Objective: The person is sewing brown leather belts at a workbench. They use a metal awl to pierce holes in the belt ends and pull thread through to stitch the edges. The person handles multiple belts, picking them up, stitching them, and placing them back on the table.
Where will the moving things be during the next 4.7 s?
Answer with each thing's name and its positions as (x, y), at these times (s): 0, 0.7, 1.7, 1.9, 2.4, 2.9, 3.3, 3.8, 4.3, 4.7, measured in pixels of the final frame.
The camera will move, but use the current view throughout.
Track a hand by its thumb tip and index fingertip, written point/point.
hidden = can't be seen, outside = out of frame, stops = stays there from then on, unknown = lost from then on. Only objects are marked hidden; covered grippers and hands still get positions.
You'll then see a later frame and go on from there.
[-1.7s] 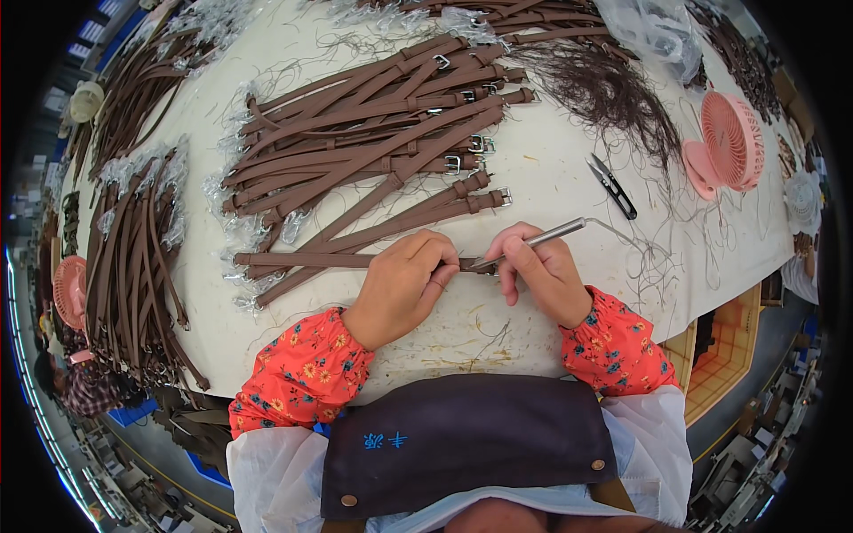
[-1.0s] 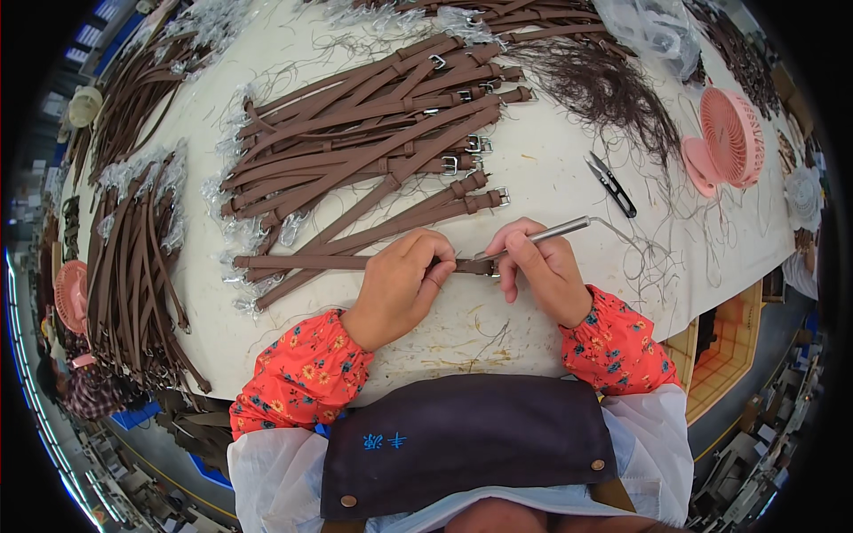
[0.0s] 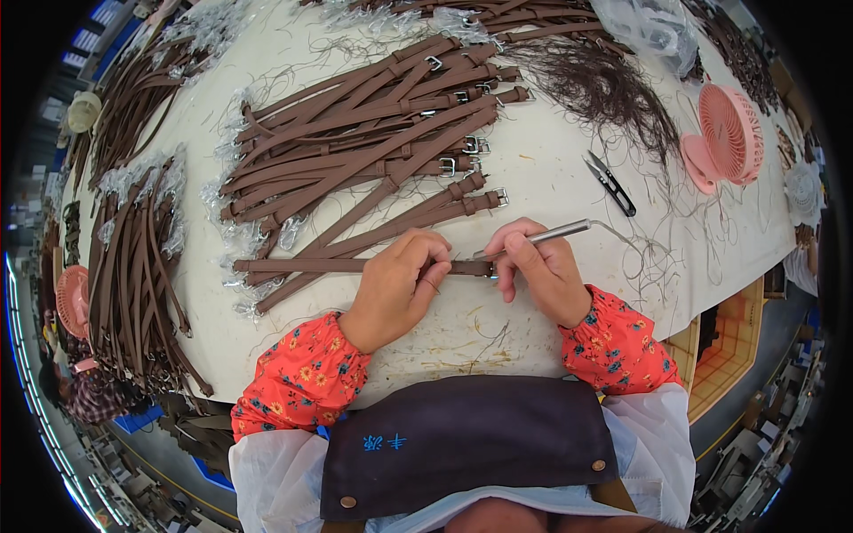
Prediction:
metal awl with cord: (537, 239) (512, 247) (540, 238) (532, 242) (527, 245) (527, 244) (528, 244) (527, 244) (525, 244) (535, 239)
brown leather belt with buckle: (359, 266) (348, 318) stops
brown leather belt with buckle: (376, 235) (357, 266) (356, 276) stops
left hand: (447, 266)/(442, 260) (436, 266)/(441, 237) (442, 268)/(445, 259) (441, 263)/(441, 257) (442, 263)/(443, 256) (443, 263)/(444, 256) (442, 262)/(441, 256) (442, 269)/(438, 262) (442, 270)/(438, 263) (433, 268)/(435, 254)
right hand: (511, 234)/(488, 256) (491, 261)/(485, 233) (512, 237)/(492, 250) (501, 246)/(486, 261) (497, 249)/(481, 265) unknown

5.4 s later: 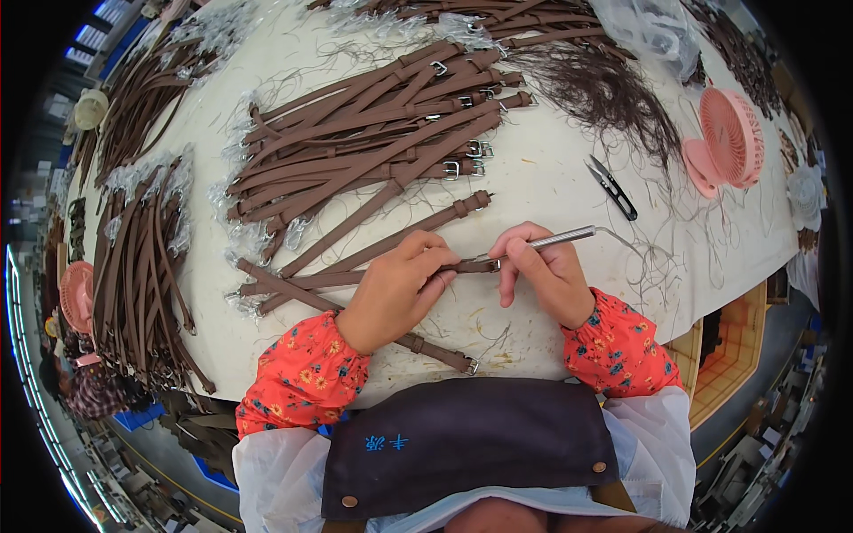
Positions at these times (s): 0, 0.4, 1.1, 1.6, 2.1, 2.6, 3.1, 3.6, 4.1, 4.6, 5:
metal awl with cord: (541, 243) (538, 244) (535, 245) (537, 243) (534, 243) (535, 243) (537, 238) (508, 261) (506, 260) (516, 259) (548, 227)
brown leather belt with buckle: (357, 277) (360, 278) (361, 276) (361, 277) (360, 277) (359, 278) (359, 318) stops
brown leather belt with buckle: (371, 252) (371, 252) (371, 252) (371, 252) (371, 252) (371, 252) (369, 267) (364, 287) stops
left hand: (450, 279)/(453, 264) (451, 277)/(454, 263) (450, 269)/(448, 262) (448, 262)/(448, 249) (448, 261)/(449, 259) (448, 269)/(447, 265) (437, 253)/(447, 221) (459, 283)/(463, 259) (433, 280)/(438, 251) (451, 282)/(460, 254) (455, 264)/(456, 260)
right hand: (513, 242)/(495, 256) (509, 245)/(493, 261) (505, 245)/(489, 265) (509, 243)/(492, 262) (507, 243)/(490, 258) (508, 244)/(491, 258) (512, 237)/(504, 218) (483, 279)/(478, 254) (484, 279)/(480, 255) (500, 278)/(488, 250) (528, 229)/(505, 234)

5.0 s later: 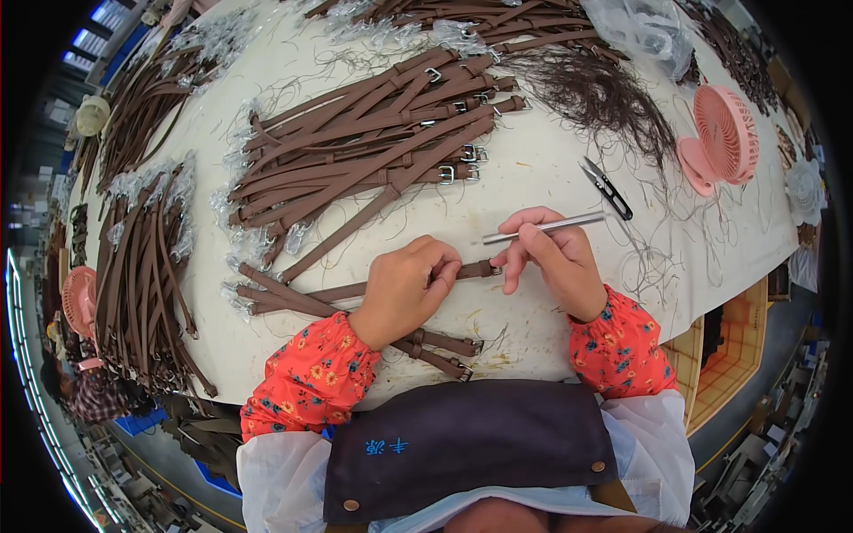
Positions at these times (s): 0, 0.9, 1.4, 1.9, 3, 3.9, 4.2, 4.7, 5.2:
metal awl with cord: (542, 228) (530, 242) (529, 242) (530, 241) (528, 241) (527, 241) (536, 236) (538, 235) (532, 244)
left hand: (452, 267)/(453, 263) (450, 277)/(448, 274) (451, 278)/(448, 275) (453, 288)/(448, 283) (449, 283)/(448, 278) (452, 289)/(448, 283) (452, 291)/(448, 280) (446, 287)/(444, 278) (445, 270)/(449, 263)
right hand: (522, 230)/(500, 236) (501, 246)/(490, 262) (501, 245)/(490, 264) (502, 244)/(490, 261) (500, 248)/(491, 267) (500, 248)/(490, 268) (509, 238)/(495, 255) (515, 233)/(497, 246) (503, 248)/(490, 265)

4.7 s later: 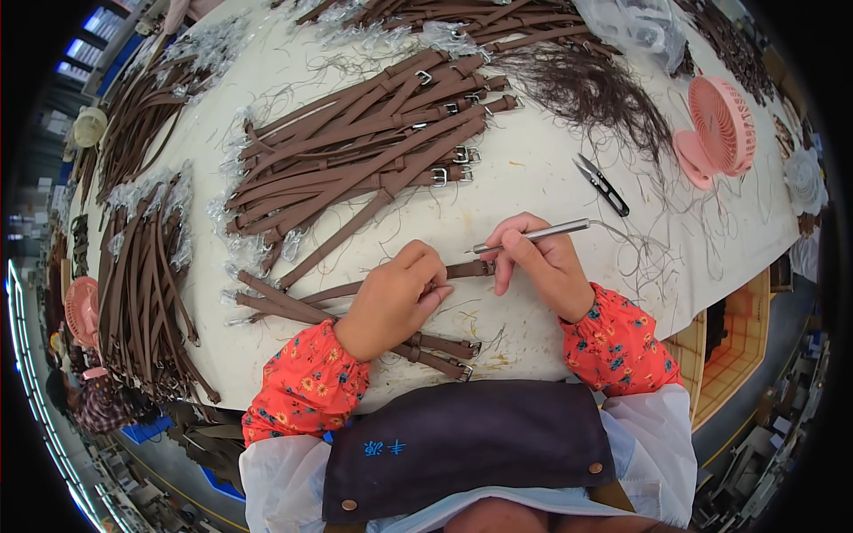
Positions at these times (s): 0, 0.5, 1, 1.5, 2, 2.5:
left hand: (443, 289)/(441, 281) (441, 272)/(445, 265) (441, 272)/(442, 267) (439, 277)/(440, 273) (440, 280)/(440, 273) (434, 304)/(435, 302)
right hand: (510, 233)/(492, 247) (498, 249)/(486, 265) (495, 251)/(482, 267) (498, 246)/(485, 261) (496, 246)/(482, 259) (501, 242)/(484, 243)

